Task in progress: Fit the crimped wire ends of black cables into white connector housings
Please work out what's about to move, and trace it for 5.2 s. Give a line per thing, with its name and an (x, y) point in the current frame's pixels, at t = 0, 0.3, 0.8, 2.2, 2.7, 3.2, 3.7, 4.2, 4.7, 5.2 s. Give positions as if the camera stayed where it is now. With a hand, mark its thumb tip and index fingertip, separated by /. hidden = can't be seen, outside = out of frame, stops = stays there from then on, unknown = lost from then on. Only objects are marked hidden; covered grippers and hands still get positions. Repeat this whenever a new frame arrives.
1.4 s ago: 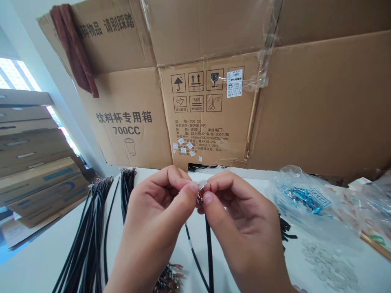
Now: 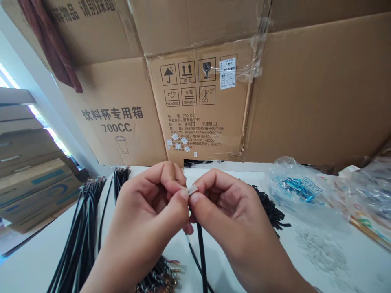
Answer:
white connector housing: (192, 190) (193, 189) (189, 197) (179, 225) (184, 224) (184, 219) (188, 214) (188, 215) (189, 215) (185, 217)
black cable with crimped wires: (202, 254) (203, 254) (205, 263) (186, 241) hidden (216, 292) (219, 291) (222, 288) outside (222, 292)
left hand: (199, 194)/(178, 203) (197, 196)/(177, 206) (193, 196)/(195, 179) (179, 232)/(188, 216) (183, 238)/(190, 216) (187, 233)/(193, 215) (193, 226)/(198, 209) (192, 226)/(199, 209) (191, 228)/(198, 211) (187, 228)/(199, 214)
right hand: (185, 206)/(196, 206) (184, 203)/(194, 205) (175, 215)/(194, 213) (207, 240)/(219, 255) (187, 246)/(202, 250) (179, 238)/(200, 236) (180, 231)/(203, 233) (182, 231)/(204, 233) (179, 228)/(209, 232) (179, 232)/(202, 236)

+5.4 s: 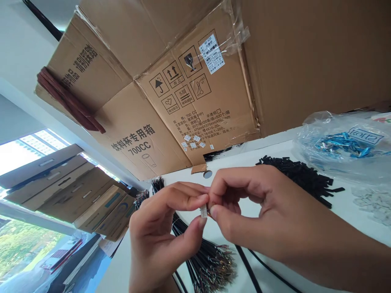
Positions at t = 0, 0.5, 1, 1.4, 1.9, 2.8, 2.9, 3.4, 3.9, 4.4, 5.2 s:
white connector housing: (203, 211) (206, 211) (208, 214) (207, 215) (208, 212) (206, 213) (206, 212) (208, 211) (209, 215) (213, 208) (212, 204)
black cable with crimped wires: (249, 269) (251, 266) (253, 265) (251, 264) (250, 259) (246, 262) (248, 263) (250, 262) (253, 266) (258, 262) (250, 260)
left hand: (208, 216)/(212, 206) (214, 216)/(215, 209) (217, 222)/(220, 216) (216, 218)/(218, 216) (216, 216)/(220, 211) (210, 218)/(214, 209) (210, 218)/(212, 207) (210, 217)/(209, 201) (213, 224)/(209, 209) (214, 211)/(215, 216) (213, 205)/(214, 200)
right hand: (206, 218)/(218, 224) (208, 221)/(222, 217) (207, 231)/(225, 220) (207, 231)/(224, 219) (209, 225)/(225, 215) (205, 231)/(223, 217) (202, 232)/(222, 217) (205, 238)/(225, 220) (212, 241)/(228, 221) (212, 220)/(227, 213) (211, 222)/(227, 212)

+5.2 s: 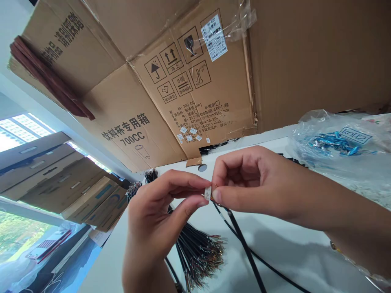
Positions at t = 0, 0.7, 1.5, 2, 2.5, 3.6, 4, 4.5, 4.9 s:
white connector housing: (208, 194) (204, 188) (202, 188) (203, 185) (203, 185) (202, 182) (199, 179) (199, 179) (192, 176)
black cable with crimped wires: (247, 251) (246, 248) (241, 250) (241, 247) (239, 246) (236, 244) (239, 244) (239, 246) (235, 247)
left hand: (209, 195)/(211, 189) (204, 192)/(203, 181) (200, 191)/(201, 180) (200, 189)/(200, 179) (201, 188)/(202, 177) (202, 185)/(201, 174) (199, 180)/(198, 171) (202, 183)/(197, 172) (194, 178)/(192, 168)
right hand: (206, 213)/(224, 202) (204, 204)/(215, 203) (208, 207)/(219, 202) (208, 208)/(221, 201) (204, 206)/(219, 200) (204, 194)/(218, 198) (200, 180)/(213, 196) (199, 184)/(216, 196) (197, 182)/(211, 189)

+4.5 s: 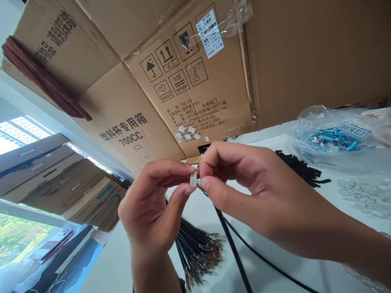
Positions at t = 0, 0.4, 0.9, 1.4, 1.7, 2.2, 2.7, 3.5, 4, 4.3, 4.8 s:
white connector housing: (194, 179) (187, 176) (188, 177) (193, 176) (195, 177) (193, 177) (199, 179) (197, 181) (195, 183) (194, 185) (193, 190)
black cable with crimped wires: (233, 247) (229, 248) (226, 247) (228, 245) (232, 243) (232, 243) (238, 247) (234, 250) (230, 251) (227, 253) (227, 262)
left hand: (197, 183)/(191, 172) (189, 177)/(186, 168) (188, 179)/(185, 168) (191, 180)/(191, 170) (196, 179)/(193, 167) (195, 179)/(193, 166) (198, 182)/(199, 171) (196, 183)/(200, 174) (198, 186)/(201, 176) (196, 189)/(199, 177) (195, 192)/(197, 184)
right hand: (194, 183)/(210, 196) (191, 182)/(206, 188) (190, 179)/(207, 190) (189, 192)/(206, 190) (187, 196)/(208, 188) (186, 194)/(208, 187) (185, 186)/(205, 186) (186, 188)/(205, 190) (186, 193)/(203, 194) (187, 198)/(203, 198) (184, 204)/(204, 205)

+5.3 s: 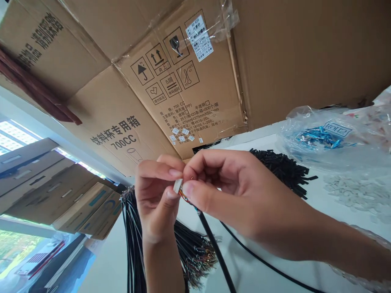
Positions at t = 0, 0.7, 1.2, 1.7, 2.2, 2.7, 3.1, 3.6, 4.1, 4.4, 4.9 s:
white connector housing: (178, 186) (177, 180) (179, 181) (182, 188) (181, 193) (179, 191) (183, 193) (178, 198) (183, 197) (183, 194) (172, 193)
black cable with crimped wires: (215, 247) (216, 245) (216, 255) (218, 252) (218, 255) (215, 259) (215, 259) (208, 268) (213, 267) (212, 266) (208, 267)
left hand: (175, 187)/(179, 181) (175, 185)/(177, 174) (181, 187)/(182, 177) (183, 191)/(182, 183) (190, 198)/(183, 188) (183, 195)/(178, 188) (183, 197)/(184, 190) (175, 199)/(178, 193) (178, 200)/(184, 196) (180, 196)/(184, 193) (169, 195)/(171, 189)
right hand: (177, 199)/(188, 196) (175, 193)/(188, 191) (179, 185)/(192, 196) (181, 192)/(191, 199) (173, 199)/(189, 203) (173, 206)/(186, 201) (172, 207)/(191, 203) (167, 209)/(190, 206) (165, 211)/(189, 206) (166, 216)/(190, 206) (173, 215)/(185, 204)

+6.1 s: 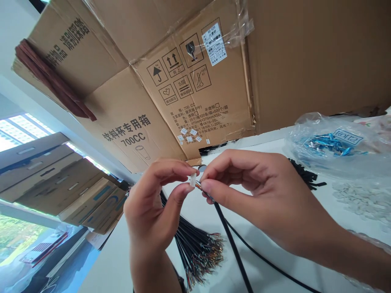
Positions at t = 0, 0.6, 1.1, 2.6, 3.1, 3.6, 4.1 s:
white connector housing: (193, 181) (194, 178) (195, 178) (199, 174) stops
black cable with crimped wires: (233, 246) (233, 247) (234, 246) (243, 247) (246, 254) (252, 260) (252, 260)
left hand: (193, 184)/(195, 173) (191, 180)/(196, 173) (192, 180)/(196, 173) (196, 177)/(201, 168) (197, 176)/(199, 167) (198, 178)/(203, 167) (195, 178)/(204, 165)
right hand: (200, 183)/(203, 193) (202, 181)/(199, 188) (204, 180)/(200, 188) (214, 171)/(211, 183) (214, 173)/(211, 183) (214, 171)/(211, 179) (216, 172)/(212, 186)

